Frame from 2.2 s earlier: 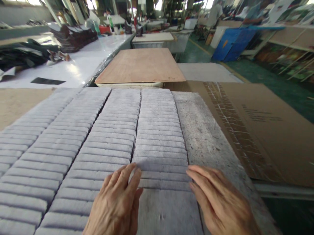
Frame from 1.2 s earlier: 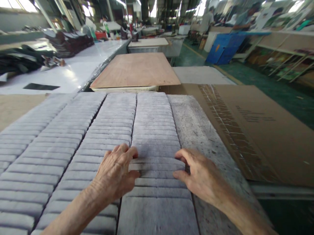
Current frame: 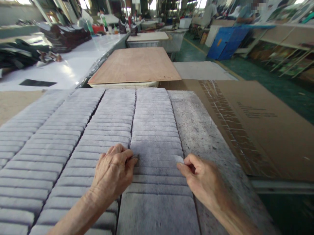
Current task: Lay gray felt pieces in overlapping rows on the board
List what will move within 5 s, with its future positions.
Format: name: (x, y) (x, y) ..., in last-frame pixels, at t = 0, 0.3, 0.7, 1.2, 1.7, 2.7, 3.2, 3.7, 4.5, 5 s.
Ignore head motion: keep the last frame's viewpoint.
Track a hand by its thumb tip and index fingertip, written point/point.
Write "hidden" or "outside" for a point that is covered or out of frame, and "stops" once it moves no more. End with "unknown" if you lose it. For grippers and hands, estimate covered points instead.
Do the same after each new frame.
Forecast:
left hand: (133, 157)/(132, 163) (133, 161)/(131, 153) (135, 170)/(136, 162) (135, 170)/(130, 170) (132, 163)/(127, 168) (133, 182)/(134, 172) (127, 189)/(122, 196) (128, 187)/(118, 197) (131, 194)/(129, 186) (127, 191)/(121, 202)
right hand: (180, 162)/(186, 172) (190, 164)/(192, 163) (181, 171)/(179, 161) (181, 169)/(183, 169) (181, 167)/(187, 179) (183, 185)/(182, 179) (185, 191)/(200, 211) (184, 189)/(199, 210) (185, 199)/(186, 198) (186, 197)/(197, 217)

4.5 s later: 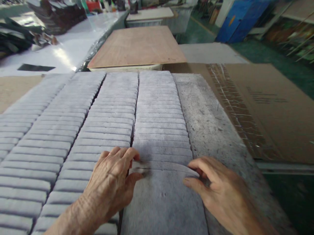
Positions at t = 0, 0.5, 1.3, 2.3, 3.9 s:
left hand: (138, 169)/(136, 162) (134, 166)/(129, 175) (150, 204)/(162, 176) outside/(59, 201) outside
right hand: (190, 173)/(191, 172) (191, 170)/(201, 187) (188, 172)/(198, 186) (157, 217)/(160, 176) unknown

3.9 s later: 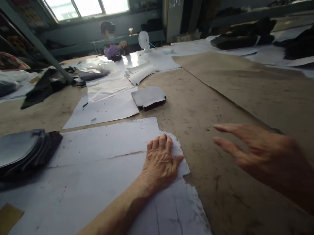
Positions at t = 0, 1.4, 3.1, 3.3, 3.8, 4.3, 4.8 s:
stack of gray and maroon felt pieces: (149, 96) (134, 90) (145, 88) (145, 88) (143, 89) (132, 96) (132, 97)
right hand: (202, 131)/(201, 122) (147, 99)/(148, 100) (163, 81)/(160, 84) (163, 81)/(160, 85) (159, 83)/(158, 87) (148, 104)/(145, 100) (146, 106)/(146, 103)

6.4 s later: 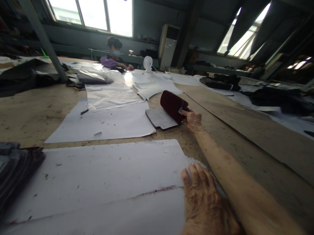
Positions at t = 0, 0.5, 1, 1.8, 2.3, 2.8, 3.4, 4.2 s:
stack of gray and maroon felt pieces: (174, 106) (162, 108) (159, 112) (164, 107) (183, 102) (212, 138) (238, 169) (266, 195)
left hand: (234, 201)/(206, 170) (230, 201)/(206, 169) (230, 200)/(206, 168) (230, 202)/(206, 169) (227, 201)/(206, 171) (212, 167)/(193, 151) (213, 173)/(202, 149) (230, 178)/(229, 170)
right hand: (181, 107)/(181, 106) (172, 115)/(167, 117) (165, 125)/(164, 122) (173, 115)/(171, 116) (193, 103)/(192, 106) (241, 144)/(241, 139) outside/(311, 175) outside

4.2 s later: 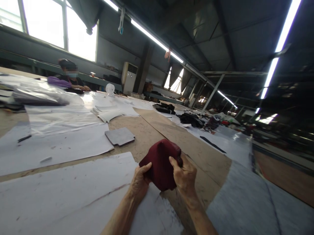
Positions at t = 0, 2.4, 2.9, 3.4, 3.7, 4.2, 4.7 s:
stack of gray and maroon felt pieces: (161, 164) (154, 170) (180, 172) outside hidden hidden hidden
left hand: (151, 163)/(152, 160) (130, 158)/(149, 157) (137, 158)/(153, 157) (146, 197)/(176, 198) unknown
right hand: (171, 157)/(176, 152) (170, 149)/(169, 153) (210, 161)/(206, 155) unknown

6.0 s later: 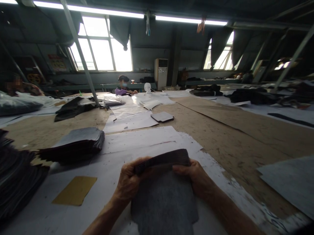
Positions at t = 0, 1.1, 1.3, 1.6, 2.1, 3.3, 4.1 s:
left hand: (153, 170)/(152, 160) (149, 165)/(150, 160) (147, 161)/(151, 161) (153, 172)/(151, 166) (153, 170)/(152, 164) (148, 170)/(143, 168) (157, 178)/(148, 160)
right hand: (174, 167)/(171, 161) (175, 168)/(172, 163) (174, 170)/(173, 163) (177, 165)/(172, 159) (176, 163)/(172, 161) (170, 168)/(174, 157) (168, 158)/(173, 150)

